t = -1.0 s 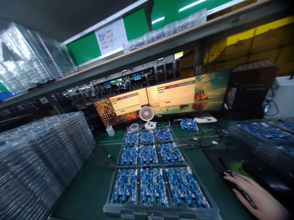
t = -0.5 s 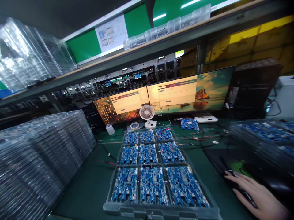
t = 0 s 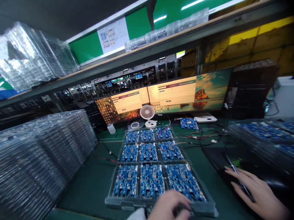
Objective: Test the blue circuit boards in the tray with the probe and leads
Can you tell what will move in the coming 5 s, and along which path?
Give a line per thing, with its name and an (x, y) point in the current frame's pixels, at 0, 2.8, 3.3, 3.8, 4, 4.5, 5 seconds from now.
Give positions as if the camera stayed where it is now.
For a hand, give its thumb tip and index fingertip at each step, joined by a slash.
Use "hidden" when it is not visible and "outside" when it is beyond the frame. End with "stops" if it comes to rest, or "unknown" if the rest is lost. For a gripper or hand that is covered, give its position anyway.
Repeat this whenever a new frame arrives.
black marker pen: (239, 177) (287, 183) stops
right hand: (234, 185)/(225, 172) (273, 182)/(264, 171) stops

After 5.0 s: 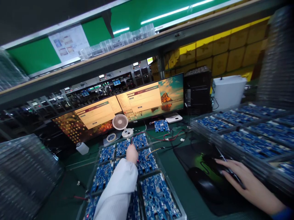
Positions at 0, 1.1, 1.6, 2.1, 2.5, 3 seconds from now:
black marker pen: (231, 169) (230, 168) (230, 169) (229, 168) (224, 168) (200, 179)
red and black test lead: (160, 149) (159, 149) (152, 146) (146, 162) (143, 158) (143, 162)
left hand: (134, 151)/(135, 147) (147, 158)/(148, 159) (139, 156)/(141, 156) (133, 183)/(138, 183) (127, 172)/(130, 168) (128, 175)/(131, 175)
right hand: (223, 172)/(216, 161) (223, 172)/(216, 161) (222, 172)/(215, 162) (221, 171)/(215, 161) (217, 173)/(210, 163) (199, 187)/(190, 174)

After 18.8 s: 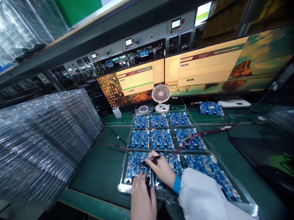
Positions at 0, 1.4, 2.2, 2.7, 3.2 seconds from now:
black marker pen: (152, 160) (171, 168) (243, 168) (233, 167) (224, 167)
black pen cap: (148, 182) (158, 176) hidden hidden hidden
clear tray of blue circuit boards: (164, 151) (164, 151) (162, 150) (161, 150) (155, 150)
red and black test lead: (117, 146) (117, 146) (120, 143) (125, 143) (137, 142)
left hand: (149, 186)/(146, 174) (158, 181)/(159, 173) (128, 150)/(129, 149) (138, 157)/(138, 160) (155, 153)/(150, 151)
right hand: (146, 159)/(149, 162) (165, 170)/(168, 171) (236, 171)/(223, 164) (227, 171)/(217, 163) (219, 174)/(210, 163)

